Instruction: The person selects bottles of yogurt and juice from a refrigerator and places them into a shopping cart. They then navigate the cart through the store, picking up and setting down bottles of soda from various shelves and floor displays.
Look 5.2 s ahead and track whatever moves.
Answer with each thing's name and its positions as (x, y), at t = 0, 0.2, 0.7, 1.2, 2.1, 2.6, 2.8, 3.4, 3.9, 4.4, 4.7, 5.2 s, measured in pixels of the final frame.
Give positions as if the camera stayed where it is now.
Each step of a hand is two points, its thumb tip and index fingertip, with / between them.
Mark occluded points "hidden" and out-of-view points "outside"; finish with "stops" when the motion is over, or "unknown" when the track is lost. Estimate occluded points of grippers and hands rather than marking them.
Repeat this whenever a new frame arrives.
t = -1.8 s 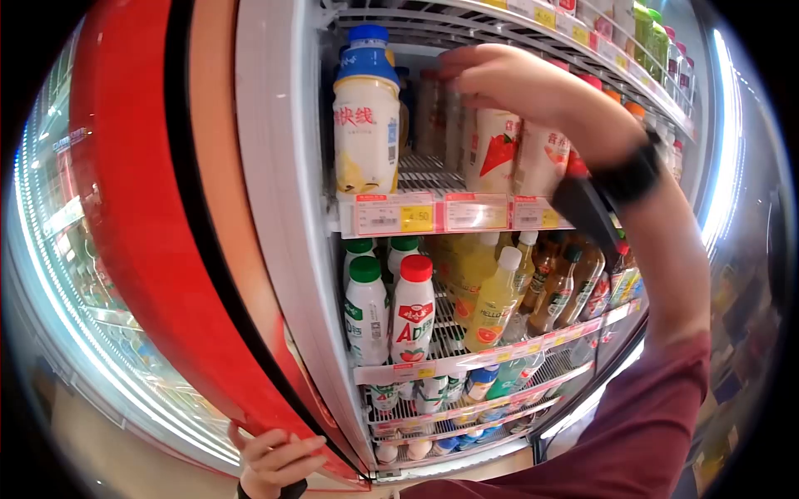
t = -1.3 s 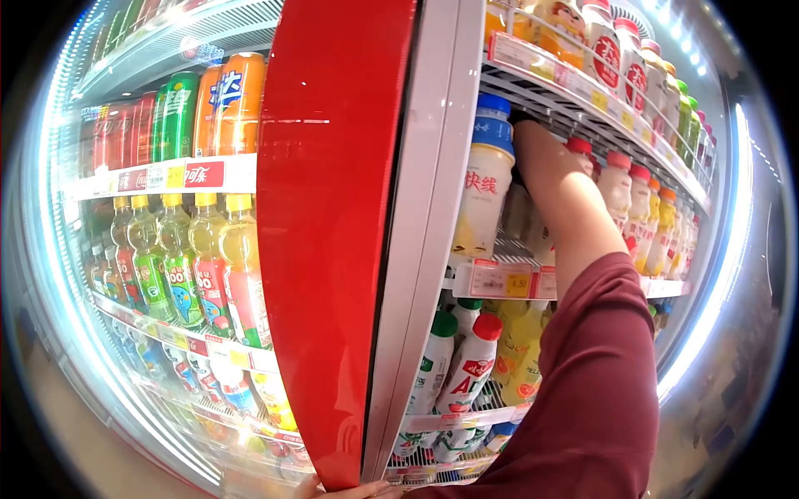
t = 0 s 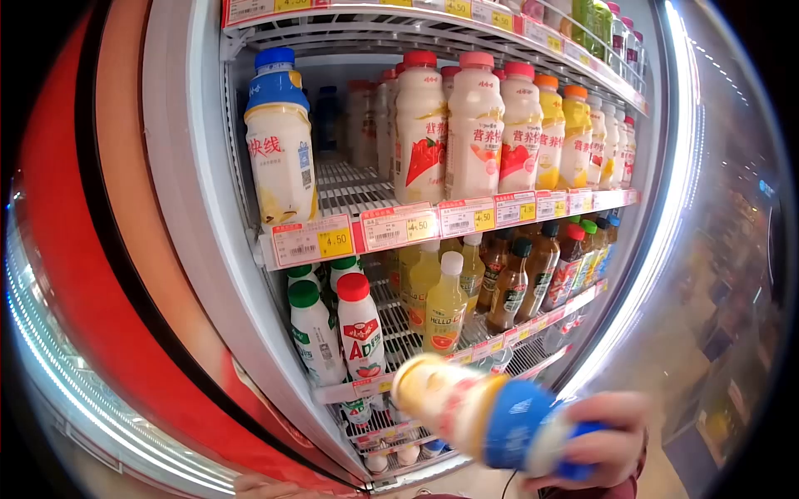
blue-capped yogurt drink bottle: (489, 418) (393, 480) outside hidden hidden (208, 492) outside (390, 468) (363, 431) (377, 410) stops
blue-capped yogurt drink bottle: (328, 122) (328, 122) hidden hidden hidden (343, 135) (388, 152) (559, 371) (533, 350) hidden hidden hidden
left hand: outside outside/(383, 459) outside/(117, 480) (187, 493)/(149, 448) (193, 471)/(166, 439) (223, 495)/(194, 473) outside/(219, 485) (401, 454)/(384, 443) (385, 428)/(356, 419) (392, 411)/(358, 396) (396, 413)/(360, 396) (393, 422)/(360, 410)
right hand: (524, 495)/(569, 440) outside (346, 84)/(346, 83) (321, 81)/(337, 79) (313, 81)/(329, 82) (339, 51)/(359, 48) (469, 61)/(464, 21) (584, 358)/(587, 345) (543, 326)/(544, 315) (524, 331)/(525, 324) (535, 350)/(545, 330) outside

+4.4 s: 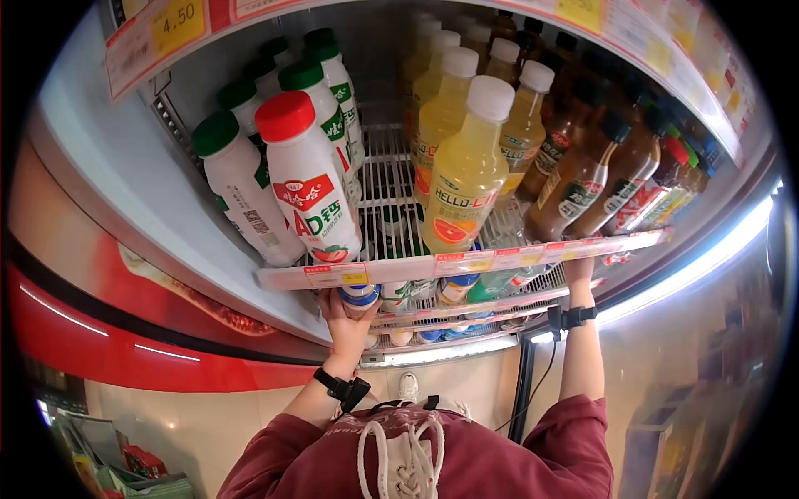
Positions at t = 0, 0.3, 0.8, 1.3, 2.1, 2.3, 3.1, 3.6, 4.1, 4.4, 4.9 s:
blue-capped yogurt drink bottle: hidden hidden hidden outside outside outside outside (638, 439) outside hidden hidden
left hand: (376, 301)/(336, 276) (380, 305)/(340, 275) (370, 320)/(328, 300) outside outside outside outside/(669, 483) (628, 454)/(658, 381) outside (141, 395)/(119, 391) (167, 366)/(160, 356)
right hand: (565, 242)/(568, 234) (573, 277)/(593, 258) outside outside outside outside outside (623, 453)/(610, 416) outside/(480, 412) unknown

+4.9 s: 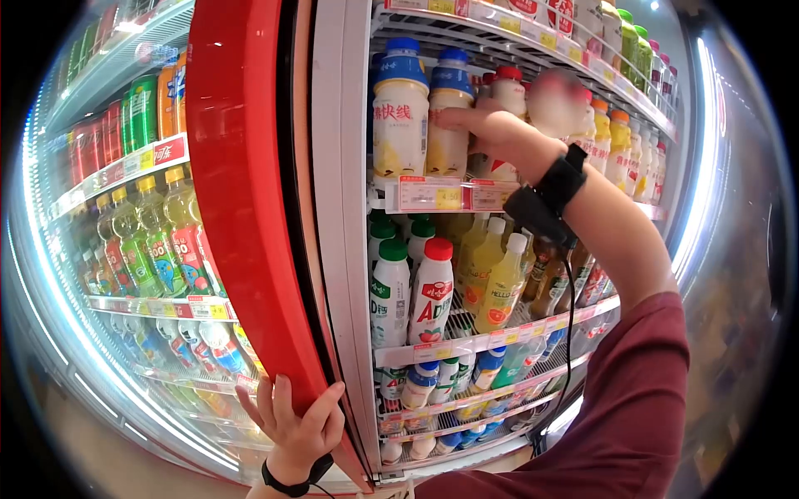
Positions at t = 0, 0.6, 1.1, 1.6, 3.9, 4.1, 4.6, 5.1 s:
blue-capped yogurt drink bottle: (448, 115) (432, 124) stops
blue-capped yogurt drink bottle: hidden hidden hidden hidden hidden hidden (655, 448) (481, 86)
left hand: (323, 400)/(335, 383) (321, 405)/(331, 398) stops
right hand: (436, 116)/(437, 113) (429, 133)/(419, 133) (580, 207)/(570, 158) (415, 154)/(444, 136) unknown

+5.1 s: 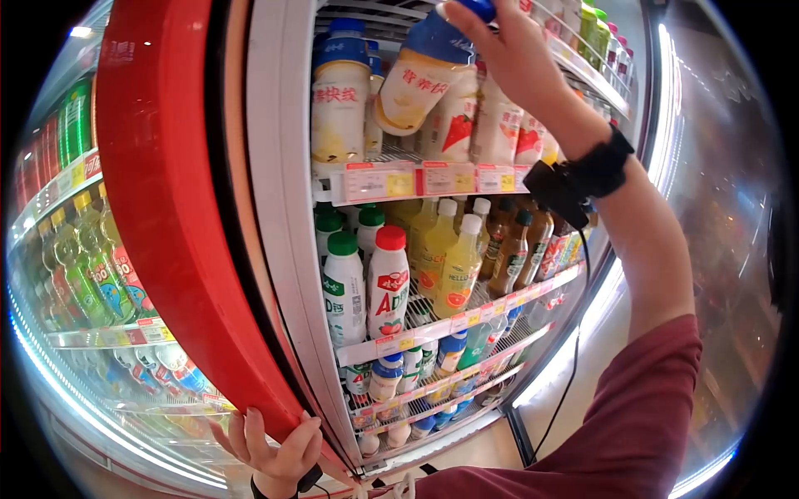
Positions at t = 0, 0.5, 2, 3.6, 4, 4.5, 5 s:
blue-capped yogurt drink bottle: (428, 65) (387, 96) hidden hidden (393, 105) (393, 105) hidden
blue-capped yogurt drink bottle: hidden hidden hidden hidden (649, 398) (493, 75) (379, 103)
right hand: (454, 9)/outside (375, 51)/(392, 53) unknown

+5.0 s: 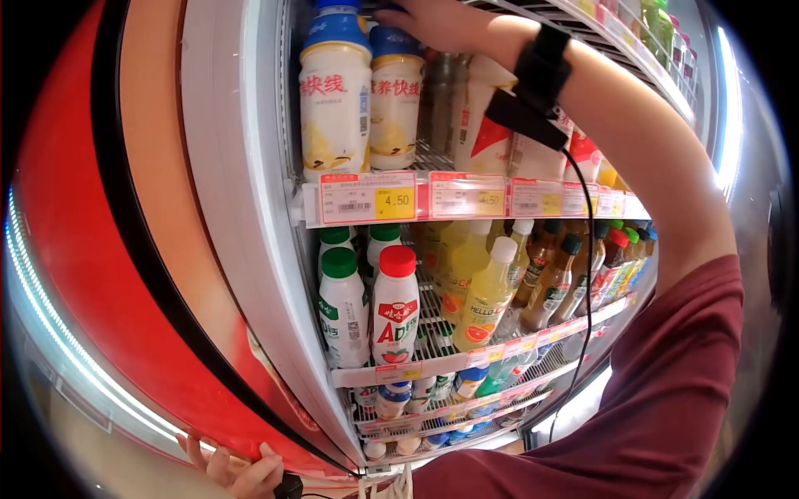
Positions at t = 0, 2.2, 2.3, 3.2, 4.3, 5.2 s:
blue-capped yogurt drink bottle: hidden hidden hidden (578, 371) (426, 57) (392, 96)

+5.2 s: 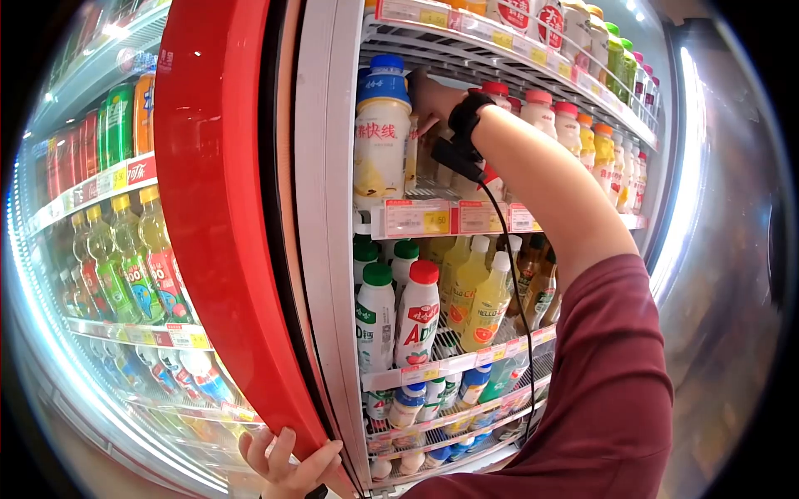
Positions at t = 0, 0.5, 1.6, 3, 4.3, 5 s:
blue-capped yogurt drink bottle: (407, 405) (407, 405) (596, 231) (413, 139) hidden hidden
right hand: (399, 101)/(406, 87) (492, 391)/(475, 375) (679, 232)/(690, 190) (407, 134)/(401, 69) (441, 127)/(420, 84) (414, 88)/(425, 99)

